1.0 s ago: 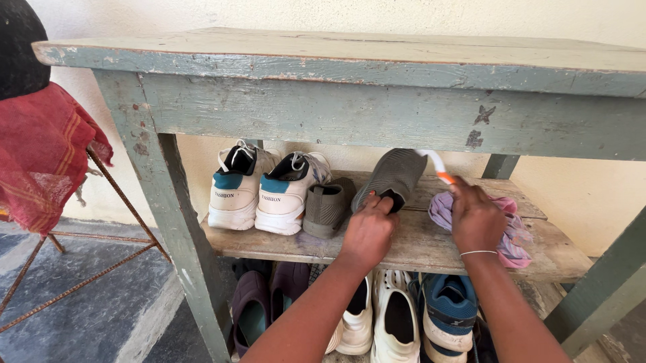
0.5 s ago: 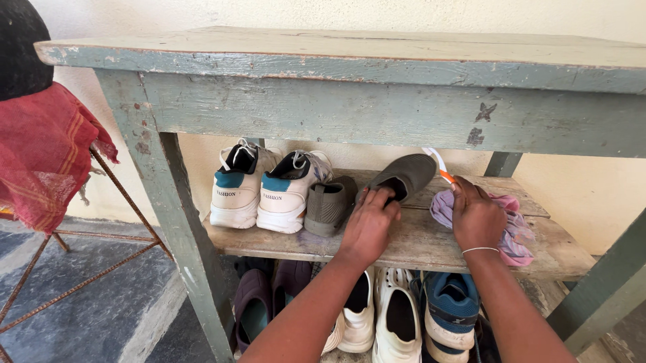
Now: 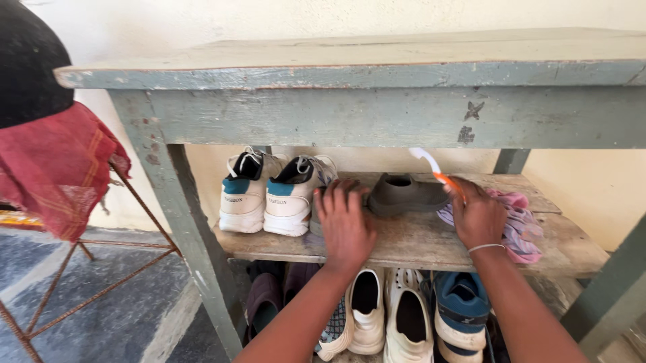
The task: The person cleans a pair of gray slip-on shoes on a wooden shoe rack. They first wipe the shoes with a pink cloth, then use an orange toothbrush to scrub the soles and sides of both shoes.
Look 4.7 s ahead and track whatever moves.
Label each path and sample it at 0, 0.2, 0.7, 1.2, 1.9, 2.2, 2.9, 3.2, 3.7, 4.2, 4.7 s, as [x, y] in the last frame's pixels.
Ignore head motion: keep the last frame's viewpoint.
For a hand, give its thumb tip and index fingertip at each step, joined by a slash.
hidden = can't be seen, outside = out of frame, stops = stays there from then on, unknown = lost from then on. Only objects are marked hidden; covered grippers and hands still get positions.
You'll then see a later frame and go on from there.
orange and white toothbrush: [438, 173] [416, 209] [414, 201] [437, 176] [411, 185] [403, 201] [405, 195] [405, 195] [405, 198] [401, 204] [401, 206]
gray slip-on shoe: [407, 196] [407, 195] [413, 191] [422, 188] stops
gray slip-on shoe: [321, 214] [347, 196] [347, 197] [375, 183] [362, 180] [363, 179] [366, 181] [368, 182] [374, 184] stops
left hand: [355, 216]/[360, 187] [344, 208]/[333, 187] [341, 207]/[330, 196] [356, 188]/[344, 182] [346, 189]/[335, 180] [344, 189]/[335, 183] [349, 193]/[340, 182] [350, 194]/[342, 183] [354, 198]/[351, 184] [351, 194]/[354, 182] [347, 194]/[354, 180]
right hand: [449, 188]/[454, 179] [430, 215]/[430, 180] [437, 210]/[441, 183] [438, 187]/[451, 183] [427, 198]/[433, 198] [413, 210]/[416, 202] [418, 207]/[423, 201] [416, 206]/[422, 199] [420, 209]/[424, 201] [413, 213]/[423, 206] [414, 216]/[423, 210]

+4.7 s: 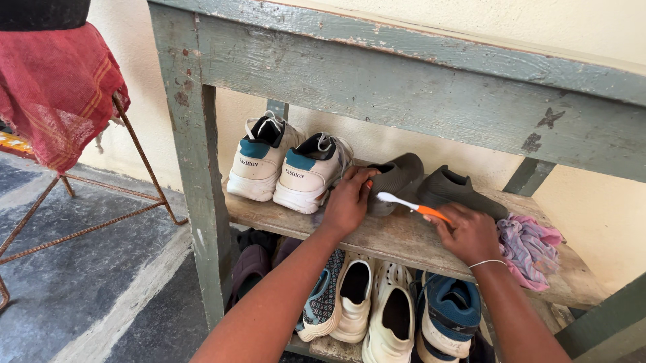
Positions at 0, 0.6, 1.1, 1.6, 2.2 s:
orange and white toothbrush: [416, 208] [417, 205] [423, 202] [441, 188] [429, 198]
gray slip-on shoe: [394, 182] [403, 188] [407, 198] [384, 169] [390, 167]
left hand: [368, 184]/[377, 171] [373, 191]/[384, 177] [389, 216]/[379, 182] [375, 195]/[359, 175] [369, 201]/[362, 191]
right hand: [428, 220]/[437, 215] [432, 217]/[442, 208] [433, 213]/[444, 207] [448, 204]/[459, 205] [434, 210]/[445, 208]

